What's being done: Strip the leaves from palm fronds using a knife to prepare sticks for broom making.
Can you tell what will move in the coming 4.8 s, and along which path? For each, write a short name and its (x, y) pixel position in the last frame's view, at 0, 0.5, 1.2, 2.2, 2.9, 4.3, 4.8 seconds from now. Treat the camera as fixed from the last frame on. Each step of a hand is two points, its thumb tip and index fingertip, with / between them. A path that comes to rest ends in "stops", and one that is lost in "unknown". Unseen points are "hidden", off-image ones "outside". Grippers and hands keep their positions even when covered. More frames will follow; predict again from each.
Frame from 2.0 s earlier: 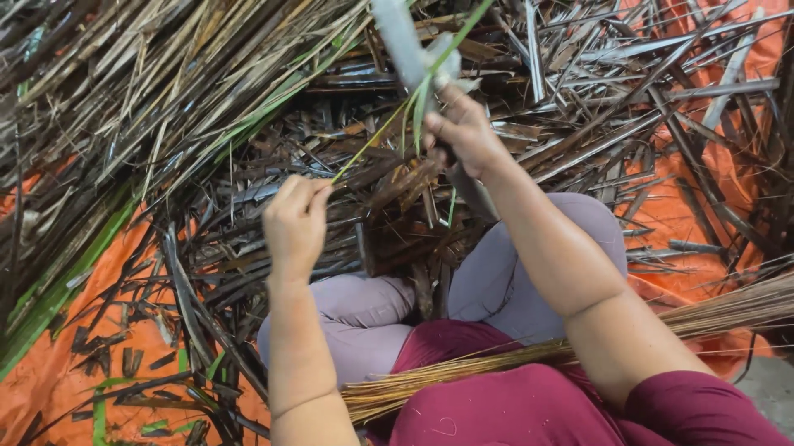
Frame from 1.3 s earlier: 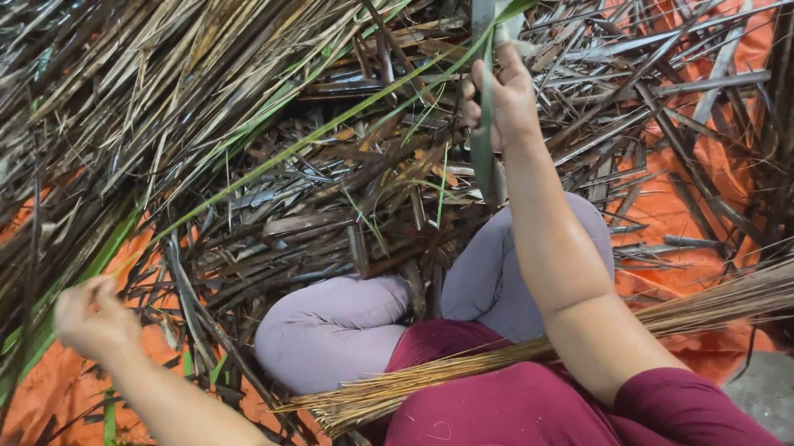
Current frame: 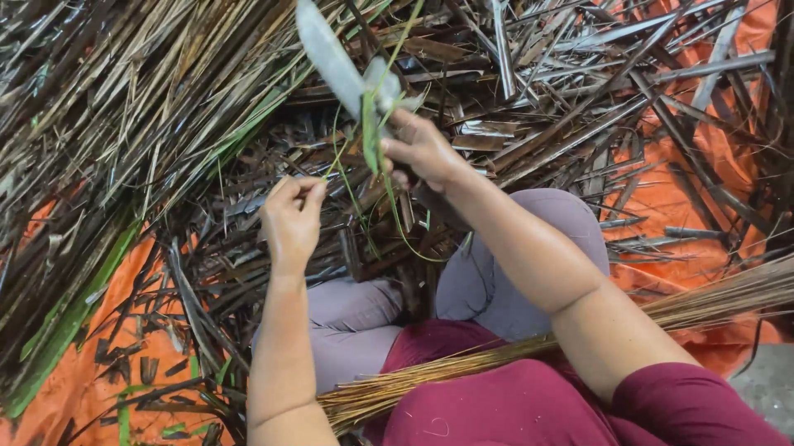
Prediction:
large steel knife: (370, 111) (482, 46) (352, 129) (447, 53) (482, 45) (609, 41) hidden
green palm leaflet: (378, 84) (342, 93) (361, 67) (366, 84) (327, 97) hidden hidden
left hand: (322, 187)/(321, 182) (227, 245)/(229, 234) (320, 159)/(323, 158) (291, 173)/(291, 171) (220, 216)/(218, 211) (434, 354)/(431, 338) (329, 127)/(324, 112)
right hand: (378, 143)/(372, 107) (475, 50)/(499, 4) (365, 159)/(361, 118) (436, 73)/(458, 21) (468, 49)/(489, 14) (606, 58)/(625, 37) unknown

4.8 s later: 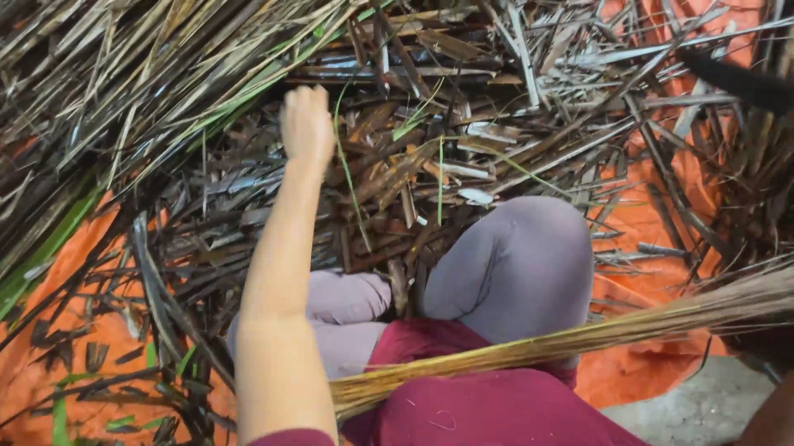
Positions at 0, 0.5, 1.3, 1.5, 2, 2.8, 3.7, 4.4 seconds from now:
large steel knife: hidden hidden (473, 122) (463, 126) (414, 144) (387, 158) (448, 100) (428, 103)
bunch of dried brown palm leaflets: hidden hidden hidden hidden hidden (402, 138) (371, 123) (371, 123)
left hand: (326, 119)/(322, 103) (350, 102)/(369, 57) (376, 72)/(386, 60) (367, 78)/(391, 37) (379, 61)/(390, 18) (381, 144)/(389, 114) (265, 114)/(272, 109) (351, 131)/(348, 118)

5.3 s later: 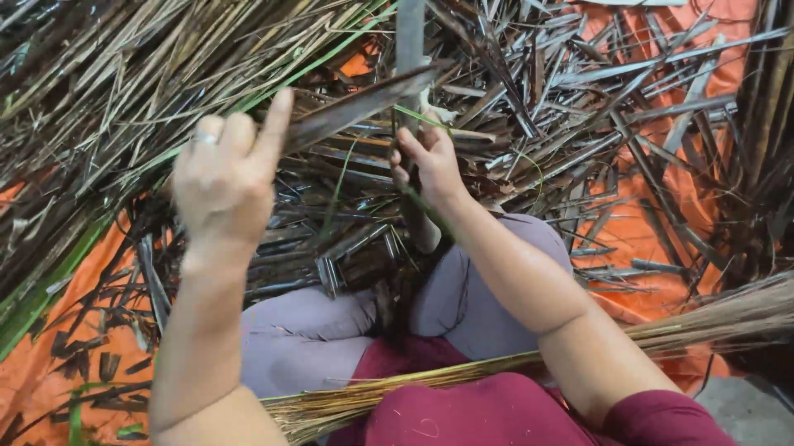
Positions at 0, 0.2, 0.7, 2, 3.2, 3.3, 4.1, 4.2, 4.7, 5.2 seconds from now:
large steel knife: (408, 99) (408, 115) (413, 126) (377, 184) (378, 151) (411, 120) (399, 141) (382, 176) (487, 85) (385, 163)
brown palm leaflet: (304, 128) (222, 169) (278, 168) (318, 234) (311, 237) (306, 239) (313, 230) (310, 238) (307, 214) (313, 232)
left hand: (253, 124)/(275, 89) (171, 201)/(194, 141) (268, 197)/(265, 169) (367, 175)/(365, 182) (352, 192)/(357, 183) (345, 193)/(352, 186) (348, 181)/(349, 168) (356, 186)/(357, 178) (334, 197)/(338, 184) (351, 186)/(355, 173)
right hand: (400, 133)/(403, 118) (398, 130)/(402, 125) (407, 138)/(406, 118) (388, 201)/(379, 165) (399, 178)/(399, 149) (417, 152)/(419, 125) (411, 168)/(404, 138) (392, 193)/(382, 160) (477, 92)/(481, 74) (395, 181)/(389, 150)

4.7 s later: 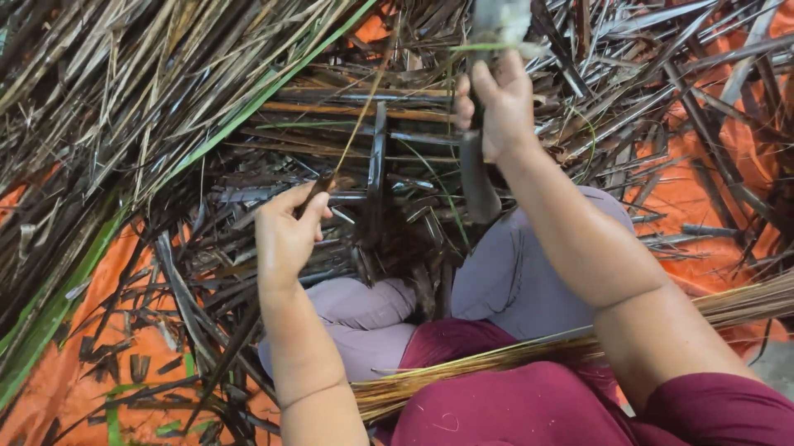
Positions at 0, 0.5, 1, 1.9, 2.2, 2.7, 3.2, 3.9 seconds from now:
large steel knife: (481, 62) (376, 155) (467, 59) (374, 161) (363, 195) (362, 157) (369, 164) (401, 111)
brown palm leaflet: (298, 217) (306, 235) (302, 230) (316, 204) (319, 222) (325, 218) (309, 210) (323, 190)
left hand: (325, 196)/(328, 182) (342, 183)/(345, 169) (339, 182)/(341, 174) (343, 179)/(349, 198) (353, 181)/(344, 200) (347, 185)/(351, 183) (328, 170)/(328, 170) (340, 175)/(339, 173)
right hand: (471, 71)/(474, 51) (389, 174)/(380, 140) (466, 73)/(471, 68) (392, 186)/(374, 153) (378, 210)/(359, 175) (383, 178)/(379, 161) (384, 187)/(370, 147) (408, 141)/(401, 112)

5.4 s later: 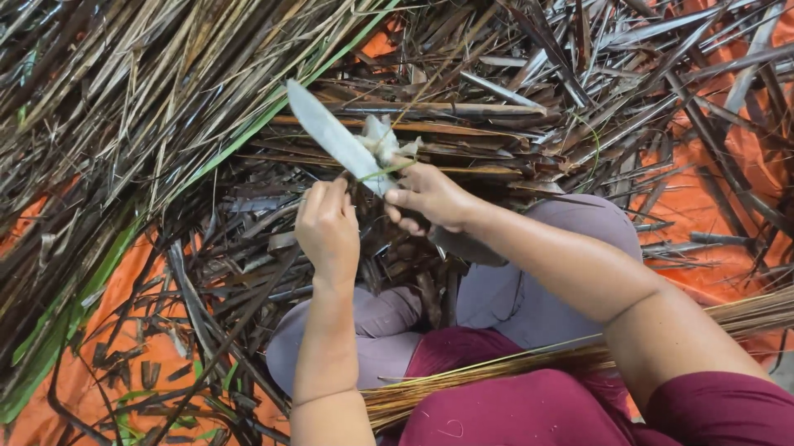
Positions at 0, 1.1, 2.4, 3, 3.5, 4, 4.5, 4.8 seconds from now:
large steel knife: (375, 177) (372, 205) (374, 193) (397, 135) (412, 118) (388, 150) (373, 207) (374, 195)
brown palm leaflet: (333, 198) (342, 203) (342, 196) (344, 185) (338, 183) (340, 192) (350, 198) (361, 195)
left hand: (344, 189)/(343, 182) (357, 202)/(348, 198) (336, 197)/(346, 198) (345, 179)/(350, 181) (338, 178)/(342, 180) (348, 192)/(342, 182) (348, 203)/(347, 207) (355, 203)/(355, 205)
right hand: (387, 191)/(377, 158) (384, 220)/(363, 181) (384, 208)/(372, 168) (406, 156)/(400, 124) (421, 138)/(415, 107) (401, 166)/(392, 130) (383, 217)/(363, 183) (383, 212)/(368, 181)

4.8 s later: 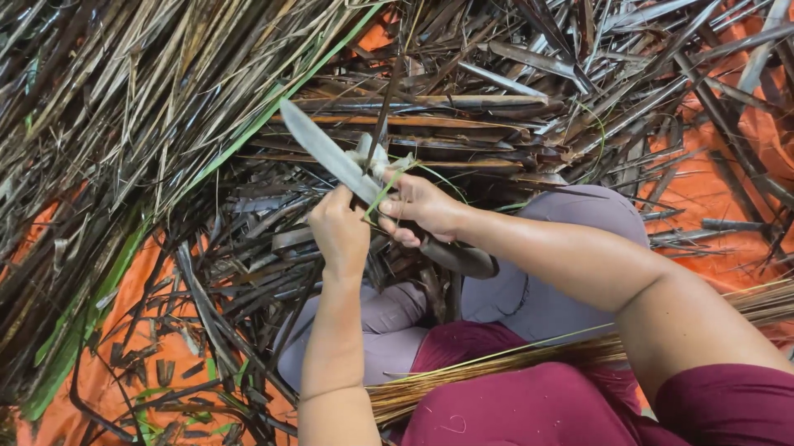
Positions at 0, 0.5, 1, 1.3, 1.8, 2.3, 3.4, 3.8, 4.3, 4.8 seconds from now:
large steel knife: (372, 192) (432, 86) (375, 174) (414, 104) (385, 161) (379, 170) (361, 195) (358, 182) (413, 79) (350, 165)
brown palm leaflet: (360, 192) (342, 184) (347, 177) (344, 175) (358, 165) (337, 164) (355, 168) (354, 159) (317, 185) (335, 169)
left hand: (354, 201)/(354, 202) (345, 185)/(345, 183) (345, 180)/(348, 180) (337, 178)/(339, 176) (356, 174)/(348, 167) (342, 180)/(338, 184) (342, 186)/(336, 192) (331, 183)/(338, 193) (308, 192)/(309, 199) (322, 178)/(329, 184)
right hand: (381, 210)/(366, 178) (431, 101)/(429, 72) (384, 189)/(371, 153) (418, 117)/(414, 100) (385, 168)/(377, 148) (377, 177)/(375, 170) (375, 210)/(360, 172) (375, 200)/(367, 160) (417, 119)/(412, 90) (376, 194)/(361, 162)

